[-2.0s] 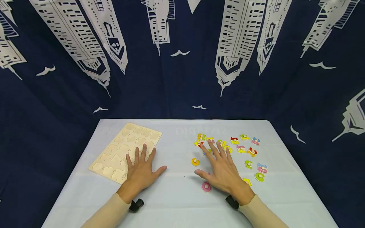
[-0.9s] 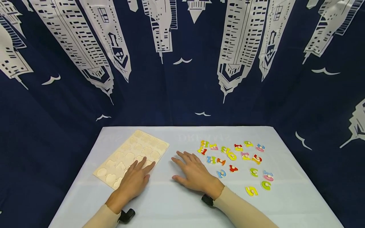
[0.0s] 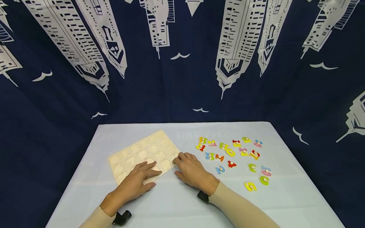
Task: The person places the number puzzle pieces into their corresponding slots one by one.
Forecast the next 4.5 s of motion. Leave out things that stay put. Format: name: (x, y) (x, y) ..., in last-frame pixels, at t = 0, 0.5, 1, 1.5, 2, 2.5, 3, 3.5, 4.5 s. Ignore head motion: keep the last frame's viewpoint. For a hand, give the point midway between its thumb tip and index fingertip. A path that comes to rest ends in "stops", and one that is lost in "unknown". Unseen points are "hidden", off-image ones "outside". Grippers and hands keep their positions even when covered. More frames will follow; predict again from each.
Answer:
wooden number puzzle board: (145, 158) (155, 161) (171, 160) (177, 161) stops
pink number 0 piece: (210, 192) (210, 192) (210, 192) (210, 192) (209, 192) (187, 168) (162, 150) (150, 146) (150, 145)
left hand: (162, 177) (150, 177) (162, 174) (164, 173) (156, 173) stops
right hand: (178, 168) (187, 175) (203, 179) (209, 178) (213, 192) (191, 169) (165, 149) (154, 146) (168, 146)

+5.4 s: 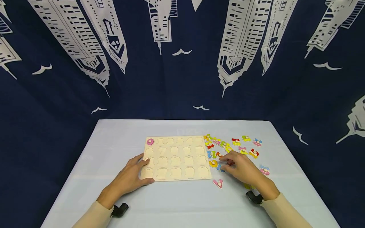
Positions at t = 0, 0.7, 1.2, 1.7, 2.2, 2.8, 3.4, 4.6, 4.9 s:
orange number 1 piece: (219, 155) (219, 155) (219, 155) (219, 155) (219, 155) (220, 155) (217, 151) (160, 143) (160, 143)
right hand: (224, 164) (249, 174) (250, 182) (253, 175) (254, 162) (222, 156) (219, 150) (163, 142) (163, 142)

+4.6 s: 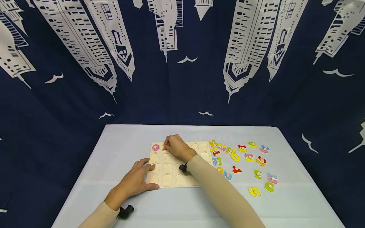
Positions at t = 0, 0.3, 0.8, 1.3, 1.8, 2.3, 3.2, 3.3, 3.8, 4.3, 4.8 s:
blue number 2 piece: (228, 175) (228, 175) (228, 175) (228, 175) (228, 175) (227, 175) (213, 159) (208, 157) (184, 151) (176, 148) (175, 147)
right hand: (168, 147) (168, 146) (176, 146) (206, 155) (224, 171) (230, 177) (216, 157) (211, 155) (187, 149) (178, 146) (178, 146)

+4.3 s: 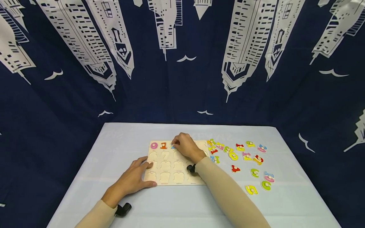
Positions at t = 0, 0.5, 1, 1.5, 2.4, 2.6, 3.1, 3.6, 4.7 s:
green number 3 piece: (255, 172) (255, 172) (255, 172) (255, 172) (255, 172) (255, 172) (254, 173) (245, 166) (202, 153)
right hand: (177, 144) (177, 145) (180, 144) (199, 146) (253, 170) (257, 173) (257, 173) (249, 167) (204, 151)

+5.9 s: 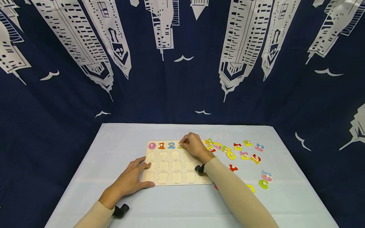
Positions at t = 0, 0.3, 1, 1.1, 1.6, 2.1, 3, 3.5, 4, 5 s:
red number 4 piece: (233, 168) (233, 168) (233, 168) (233, 168) (233, 168) (233, 168) (232, 167) (227, 162) (211, 153) (190, 145)
right hand: (184, 144) (184, 145) (194, 145) (197, 146) (217, 157) (230, 168) (235, 168) (229, 162) (215, 152) (194, 145)

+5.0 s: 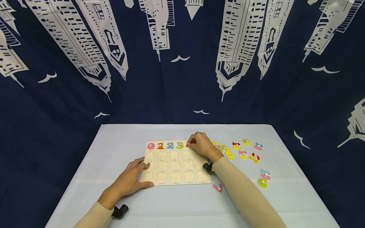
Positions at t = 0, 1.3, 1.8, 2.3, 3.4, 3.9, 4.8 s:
rounded yellow number piece: (230, 155) (230, 155) (230, 155) (230, 155) (230, 155) (229, 158) (229, 163)
right hand: (192, 144) (200, 145) (215, 156) (222, 165) (242, 161) (232, 160) (233, 162)

